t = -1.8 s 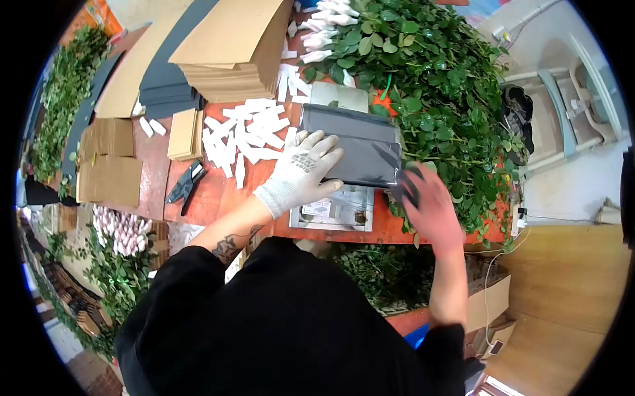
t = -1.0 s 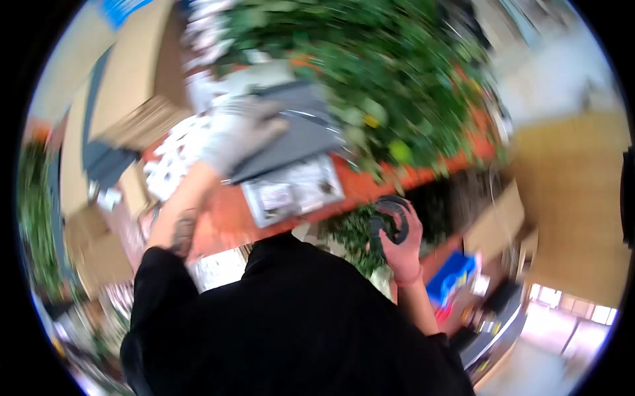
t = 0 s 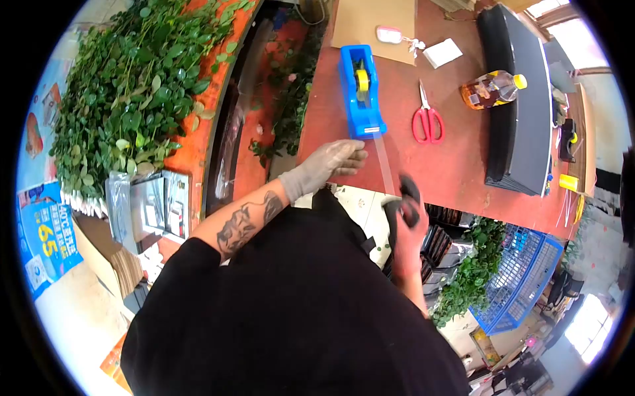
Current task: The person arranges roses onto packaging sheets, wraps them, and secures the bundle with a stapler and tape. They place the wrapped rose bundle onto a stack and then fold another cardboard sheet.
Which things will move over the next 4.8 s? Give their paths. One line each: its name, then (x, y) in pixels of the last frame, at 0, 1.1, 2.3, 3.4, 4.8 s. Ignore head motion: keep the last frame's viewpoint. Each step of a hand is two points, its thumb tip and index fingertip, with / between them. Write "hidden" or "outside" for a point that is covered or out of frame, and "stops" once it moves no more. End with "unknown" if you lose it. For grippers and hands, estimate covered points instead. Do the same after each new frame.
rose bundle in black wrap: (124, 193) (124, 193) (130, 187) (128, 177) (125, 178)
strip of clear tape: (383, 163) (122, 186) (123, 184) (140, 172) (157, 153)
left hand: (352, 144)/(362, 147) (91, 171)/(98, 168) (106, 241)/(100, 242) (128, 178)/(133, 181) (129, 177)/(131, 181)
right hand: (390, 206)/(394, 194) (158, 198)/(153, 188) (143, 189)/(141, 181) (166, 172)/(171, 176) (176, 161)/(174, 147)

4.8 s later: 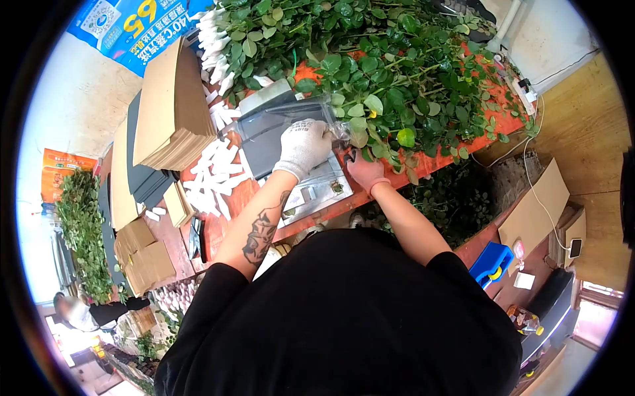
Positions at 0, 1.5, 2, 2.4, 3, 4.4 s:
rose bundle in black wrap: (317, 124) (295, 120) (232, 160) (268, 155) (293, 120) (500, 0)
left hand: (328, 135)/(322, 137) (270, 191)/(270, 159) (229, 209)/(232, 194) (219, 223)/(225, 217) (235, 140)/(251, 132) outside
right hand: (345, 160)/(353, 147) (358, 184)/(358, 174) (226, 151)/(207, 150) (241, 164)/(246, 161) (232, 140)/(228, 136) unknown

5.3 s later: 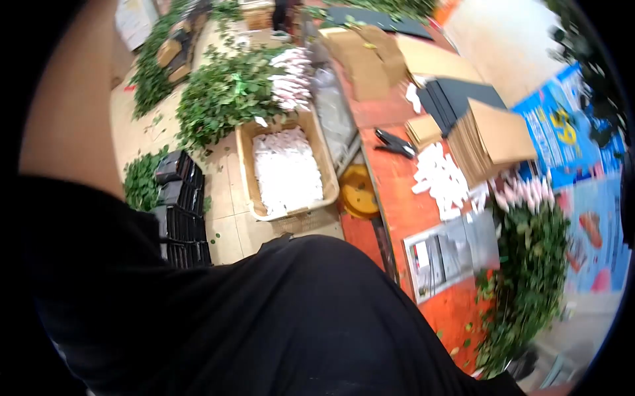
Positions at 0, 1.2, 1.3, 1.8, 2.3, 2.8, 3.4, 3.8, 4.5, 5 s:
rose bundle in black wrap: (593, 74) (175, 281) (171, 288) (165, 300) (176, 270) (168, 201) (140, 191) (128, 166) (146, 197) (138, 191)
left hand: (547, 200)/(546, 68) (151, 331)/(150, 306) (150, 337)/(151, 311) (154, 349)/(150, 326) (132, 323)/(134, 300) (95, 246)/(119, 237) (179, 217)/(165, 193) (151, 171)/(141, 159) (162, 191)/(156, 191) (159, 187)/(156, 188)
right hand: (398, 221)/(392, 160) (119, 228)/(123, 256) (118, 227)/(122, 256) (120, 229)/(123, 254) (213, 175)/(210, 179) (221, 152)/(216, 157) (157, 156)/(156, 162) (134, 147)/(135, 153) (153, 184)/(157, 185) (165, 163)/(166, 165)

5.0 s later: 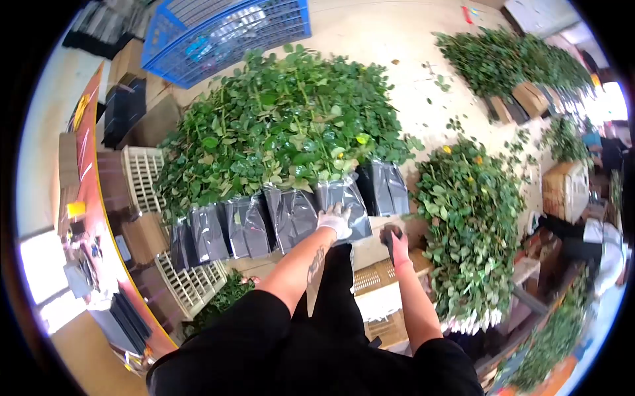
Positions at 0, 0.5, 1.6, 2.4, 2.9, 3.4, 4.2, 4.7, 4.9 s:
rose bundle in black wrap: (337, 190) (343, 213) hidden hidden hidden hidden hidden hidden hidden
black corrugated wrapping sheet: (110, 320) (110, 320) (110, 320) (116, 340) (154, 377) outside outside outside outside
left hand: (349, 233)/(347, 210) (303, 307)/(315, 293) (308, 383)/(310, 378) outside/(170, 386) outside outside outside outside outside
right hand: (386, 230)/(384, 229) (322, 363)/(320, 364) outside (150, 363)/(147, 362) (129, 374)/(111, 367) outside outside outside outside

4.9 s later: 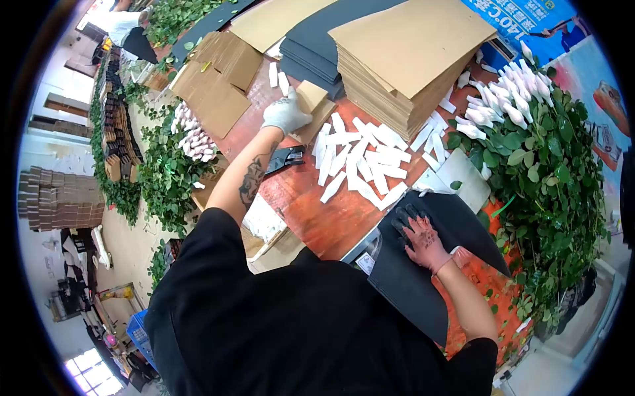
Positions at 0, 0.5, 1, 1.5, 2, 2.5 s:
black corrugated wrapping sheet: (417, 252) (427, 274) (402, 264) (394, 259) (411, 256) (416, 256)
small brown cardboard piece: (309, 101) (403, 166) (426, 246) (420, 242) (412, 227) (409, 227)
left hand: (309, 119)/(288, 88) (363, 175)/(412, 174) (374, 242)/(393, 232) (378, 245)/(388, 243) (373, 239)/(382, 235) (387, 241)/(410, 232)
right hand: (404, 248)/(403, 227) (445, 265)/(460, 211) (441, 253)/(435, 254) (431, 244)/(426, 242) (421, 234)/(424, 239) (419, 235)/(426, 232)

